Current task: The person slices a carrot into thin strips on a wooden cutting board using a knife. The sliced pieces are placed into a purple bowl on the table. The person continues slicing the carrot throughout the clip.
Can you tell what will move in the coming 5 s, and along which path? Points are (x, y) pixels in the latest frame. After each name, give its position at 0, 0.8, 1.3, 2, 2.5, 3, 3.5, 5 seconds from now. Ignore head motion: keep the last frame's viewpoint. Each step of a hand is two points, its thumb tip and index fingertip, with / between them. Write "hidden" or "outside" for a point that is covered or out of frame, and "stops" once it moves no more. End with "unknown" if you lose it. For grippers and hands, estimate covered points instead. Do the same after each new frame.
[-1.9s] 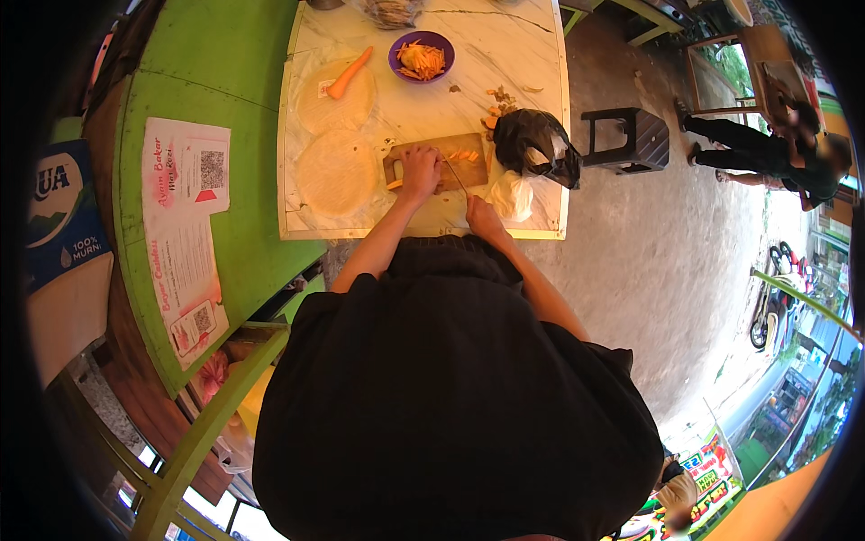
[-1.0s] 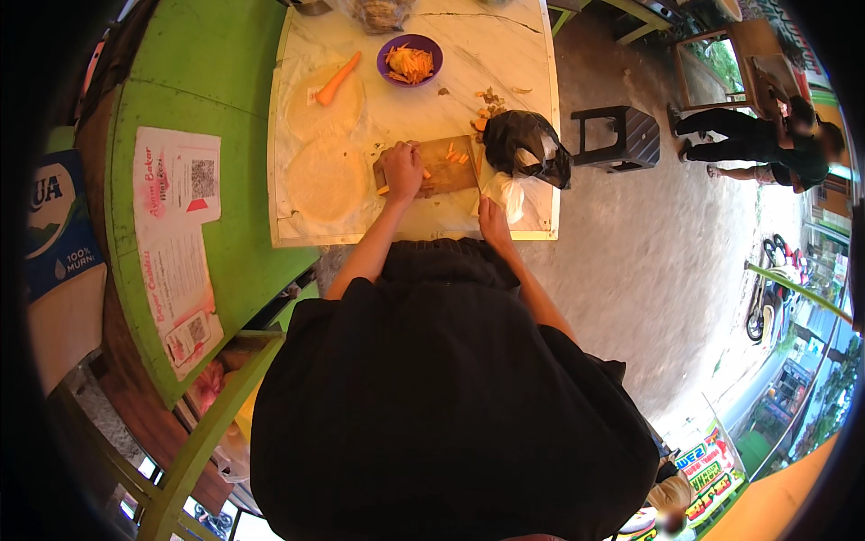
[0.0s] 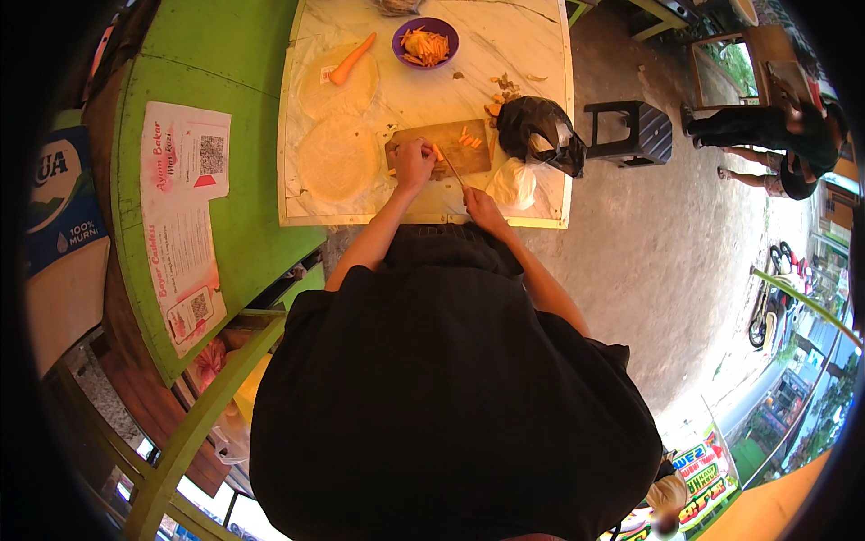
kitchen knife: (454, 174) (454, 180) (451, 176) (450, 177) (449, 172) (449, 172) (454, 170) (474, 168)

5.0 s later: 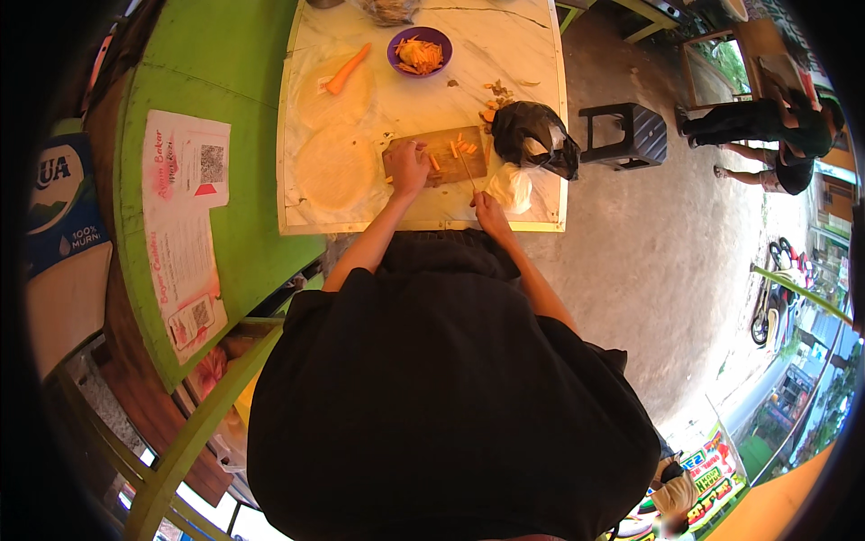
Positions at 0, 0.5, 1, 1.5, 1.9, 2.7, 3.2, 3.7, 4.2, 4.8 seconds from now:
kitchen knife: (469, 174) (479, 181) (469, 174) (461, 172) (461, 171) (460, 173) (477, 178) (483, 165) (466, 167) (446, 176)
left hand: (425, 155)/(424, 146) (455, 158)/(444, 143) (451, 159)/(446, 142) (451, 160)/(446, 144) (452, 159)/(446, 144) (447, 160)/(445, 148) (446, 161)/(443, 149) (448, 163)/(451, 151) (423, 170)/(418, 157) (429, 164)/(425, 155)
right hand: (475, 189)/(473, 203) (479, 189)/(481, 199) (476, 189)/(475, 203) (468, 185)/(469, 199) (466, 192)/(466, 195) (466, 189)/(462, 207) (480, 186)/(483, 201) (495, 184)/(495, 182) (474, 183)/(476, 191) (455, 197)/(452, 172)

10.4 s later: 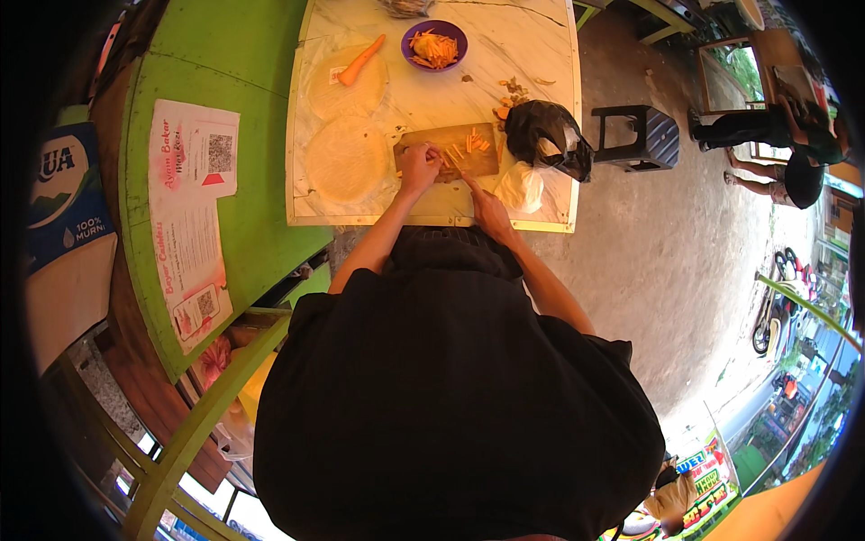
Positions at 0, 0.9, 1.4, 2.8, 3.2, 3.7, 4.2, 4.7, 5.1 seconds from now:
right hand: (475, 196)/(468, 171) (469, 196)/(464, 174) (468, 197)/(464, 173) (459, 206)/(458, 180) stops

